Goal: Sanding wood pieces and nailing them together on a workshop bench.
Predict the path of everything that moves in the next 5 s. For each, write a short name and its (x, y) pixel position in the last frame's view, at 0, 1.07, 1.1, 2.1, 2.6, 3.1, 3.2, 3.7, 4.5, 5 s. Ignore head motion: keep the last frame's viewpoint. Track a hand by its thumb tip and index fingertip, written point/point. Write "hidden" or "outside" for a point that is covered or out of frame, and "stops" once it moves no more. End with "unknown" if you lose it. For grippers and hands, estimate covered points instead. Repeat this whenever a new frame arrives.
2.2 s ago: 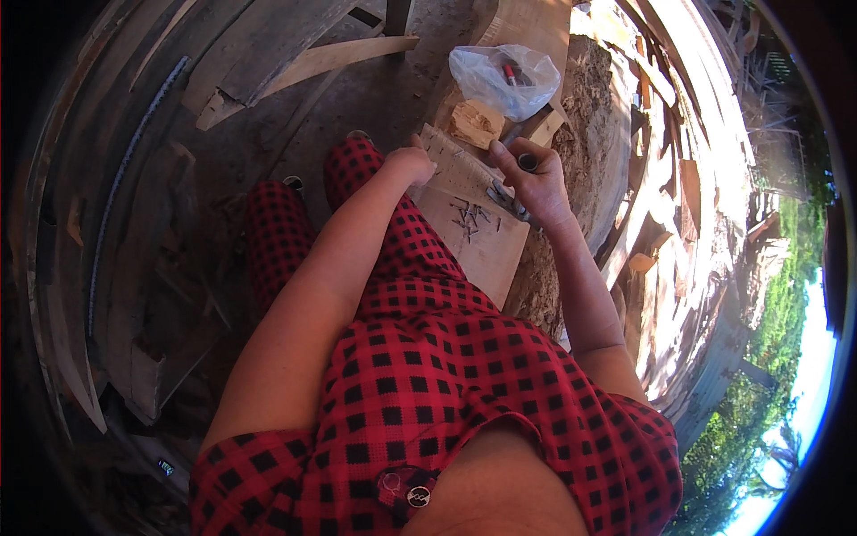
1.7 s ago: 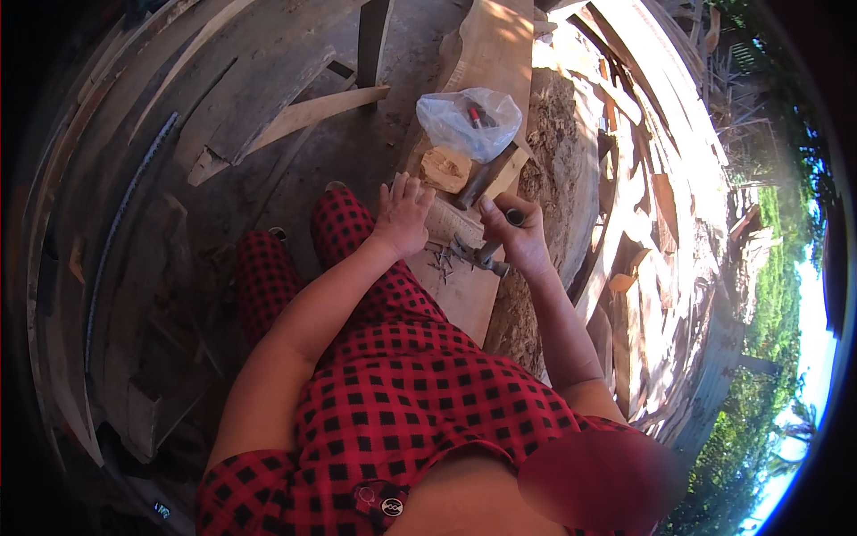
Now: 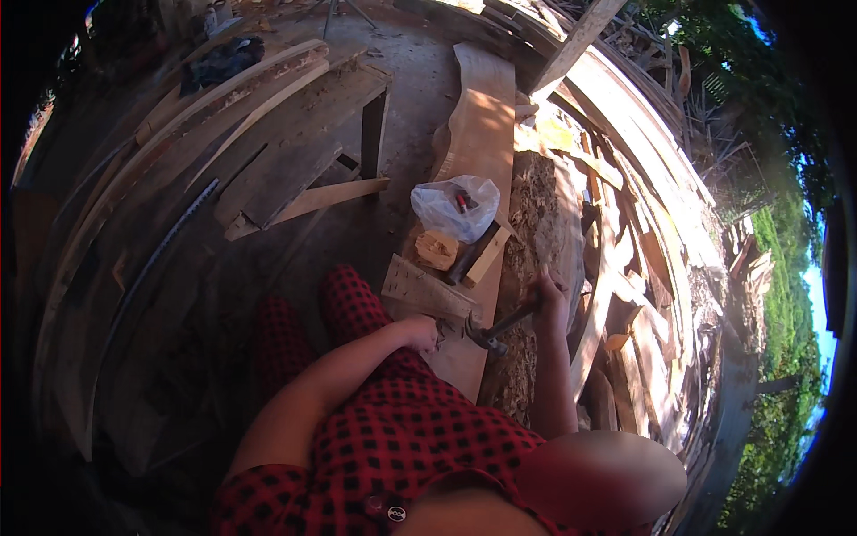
metal claw hammer: (506, 324) (419, 273) (416, 273) (487, 310) (483, 325) (457, 270) (445, 264) (417, 250) (430, 254) (442, 254)
left hand: (432, 349)/(432, 347) (388, 273)/(387, 277) (388, 273)/(387, 277) (417, 289)/(417, 275) (439, 331)/(436, 329) (403, 269)/(403, 256) (390, 261)/(387, 249) (397, 272)/(400, 270) (401, 275)/(402, 266) (404, 271)/(400, 263)
right hand: (542, 268)/(535, 283) (379, 231)/(391, 246) (379, 228)/(390, 244) (538, 262)/(532, 279) (529, 273)/(522, 291) (455, 218)/(456, 239) (430, 211)/(435, 233) (387, 197)/(394, 214) (420, 213)/(425, 227) (437, 225)/(443, 235)

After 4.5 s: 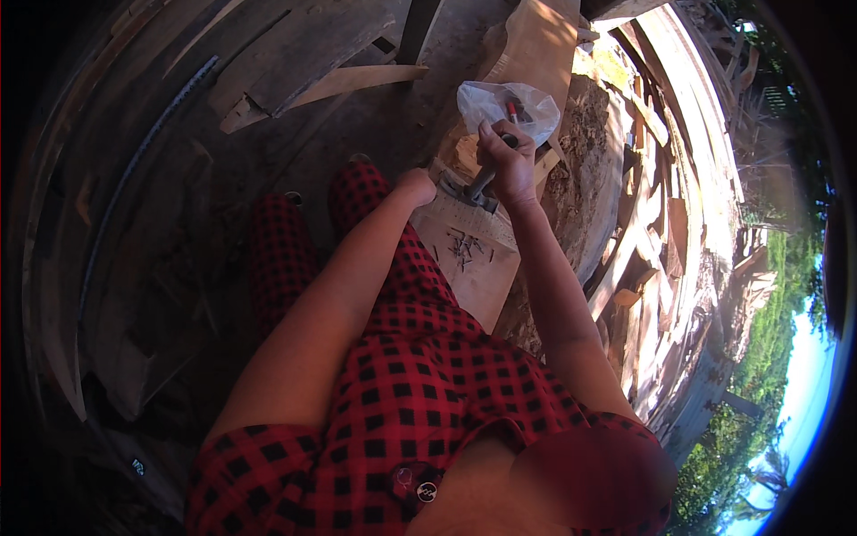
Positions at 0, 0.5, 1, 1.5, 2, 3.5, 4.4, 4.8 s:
metal claw hammer: (483, 178) (499, 183) (496, 177) (502, 183) (530, 235) (512, 217) (470, 181) (478, 170)
left hand: (431, 185)/(432, 175) (435, 181)/(430, 171) (436, 180)/(430, 171) (431, 183)/(423, 175) (457, 211)/(463, 194) (435, 177)/(427, 162) (425, 200)/(429, 197) (424, 191)/(432, 185)
right hand: (481, 127)/(484, 145) (500, 147)/(504, 159) (513, 146)/(516, 155) (534, 153)/(534, 165) (602, 210)/(588, 221) (549, 182)/(541, 195) (451, 139)/(458, 159) (453, 127)/(463, 148)

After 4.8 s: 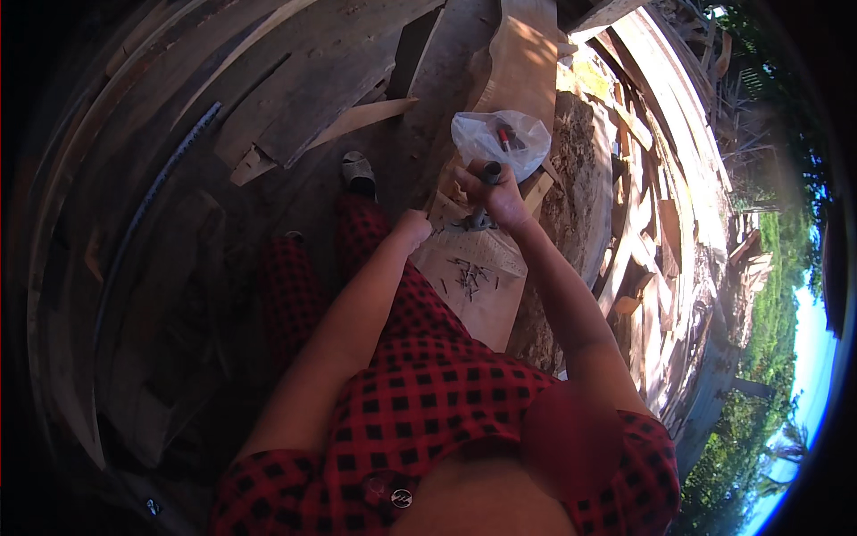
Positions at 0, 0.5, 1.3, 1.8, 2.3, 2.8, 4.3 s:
metal claw hammer: (479, 212) (456, 215) (440, 213) (521, 226) (522, 261) (544, 285) (487, 221)
left hand: (424, 229)/(431, 222) (428, 236)/(433, 228) (430, 230)/(428, 230) (432, 232)/(422, 225) (460, 267)/(461, 259) (458, 279)/(456, 274) (429, 224)/(424, 229)
right hand: (453, 171)/(464, 191) (425, 172)/(439, 189) (424, 184)/(439, 194) (588, 196)/(573, 209) (578, 220)/(565, 235) (564, 239)/(557, 255) (496, 183)/(497, 197)

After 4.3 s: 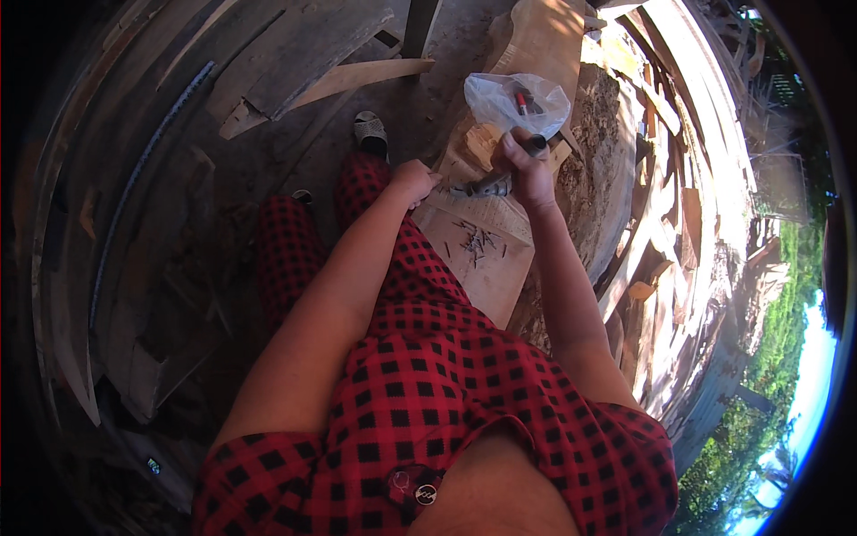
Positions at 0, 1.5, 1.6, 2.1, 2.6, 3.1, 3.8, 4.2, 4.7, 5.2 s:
metal claw hammer: (494, 176) (510, 207) (484, 197) (471, 174) (496, 186) (533, 228) (546, 240) (494, 167) (476, 154) (471, 154)
left hand: (437, 179)/(432, 184) (429, 161)/(425, 152) (424, 159)/(415, 150) (434, 171)/(435, 167) (441, 177)/(431, 179) (462, 211)/(464, 197) (463, 230)/(466, 223) (449, 193)/(424, 171) (459, 202)/(427, 173) (460, 204)/(426, 174)
right hand: (505, 135)/(506, 150) (505, 152)/(505, 173) (461, 135)/(471, 158) (470, 112)/(469, 132) (548, 147)/(534, 161) (602, 191)/(583, 206) (576, 192)/(564, 213) (479, 104)/(483, 125) (432, 85)/(449, 107) (416, 85)/(438, 105)

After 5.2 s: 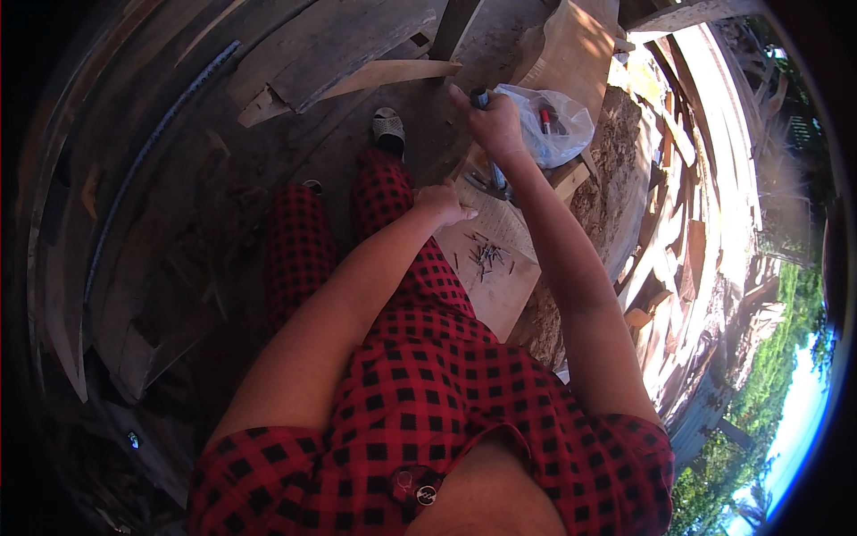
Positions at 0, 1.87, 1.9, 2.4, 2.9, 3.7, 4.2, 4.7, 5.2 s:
metal claw hammer: (495, 170) (600, 261) (602, 255) (578, 256) (575, 264) stops
bunch of small dark nails: (486, 255) (486, 255) (486, 255) (486, 255) (486, 255) (486, 255) (474, 250) (472, 245) (476, 253)
left hand: (475, 216)/(443, 180) (466, 264)/(464, 263) (466, 262)/(464, 261) (463, 243)/(471, 239) (447, 226)/(450, 225) (459, 256)/(463, 244) (452, 240)/(458, 226) (454, 235)/(455, 223) (457, 253)/(459, 244)
right hand: (449, 92)/(468, 115) (620, 238)/(614, 244) (617, 238)/(615, 241) (561, 305)/(569, 281) (517, 291)/(525, 256) (484, 269)/(498, 248) (474, 263)/(485, 239) (468, 257)/(481, 244) (466, 267)/(486, 249)

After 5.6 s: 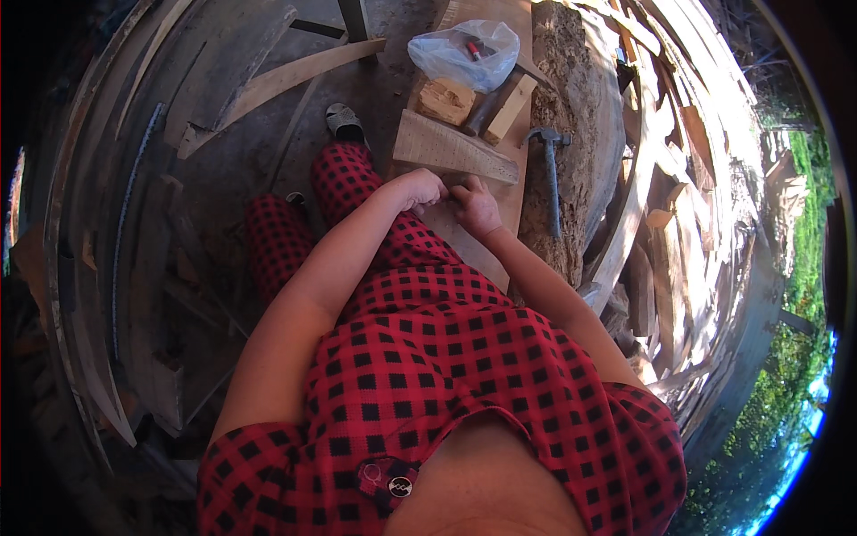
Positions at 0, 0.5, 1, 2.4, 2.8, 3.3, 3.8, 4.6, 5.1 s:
bunch of small dark nails: (449, 200) (434, 195) (426, 193) (418, 182) (427, 189) (403, 164) (405, 168) (410, 174) (419, 187)
left hand: (434, 204)/(446, 199) (438, 172)/(432, 170) (438, 170)/(435, 176) (421, 153)/(435, 166) (435, 161)/(446, 177) (405, 141)/(418, 148) (408, 142)/(420, 150) (418, 146)/(429, 158) (434, 158)/(445, 174)
right hand: (455, 207)/(453, 195) (452, 207)/(449, 191) (464, 199)/(461, 195) (481, 205)/(476, 191) (470, 198)/(471, 189) (461, 195)/(443, 178) (469, 209)/(457, 194) (457, 214)/(455, 206) (454, 191)/(451, 190)

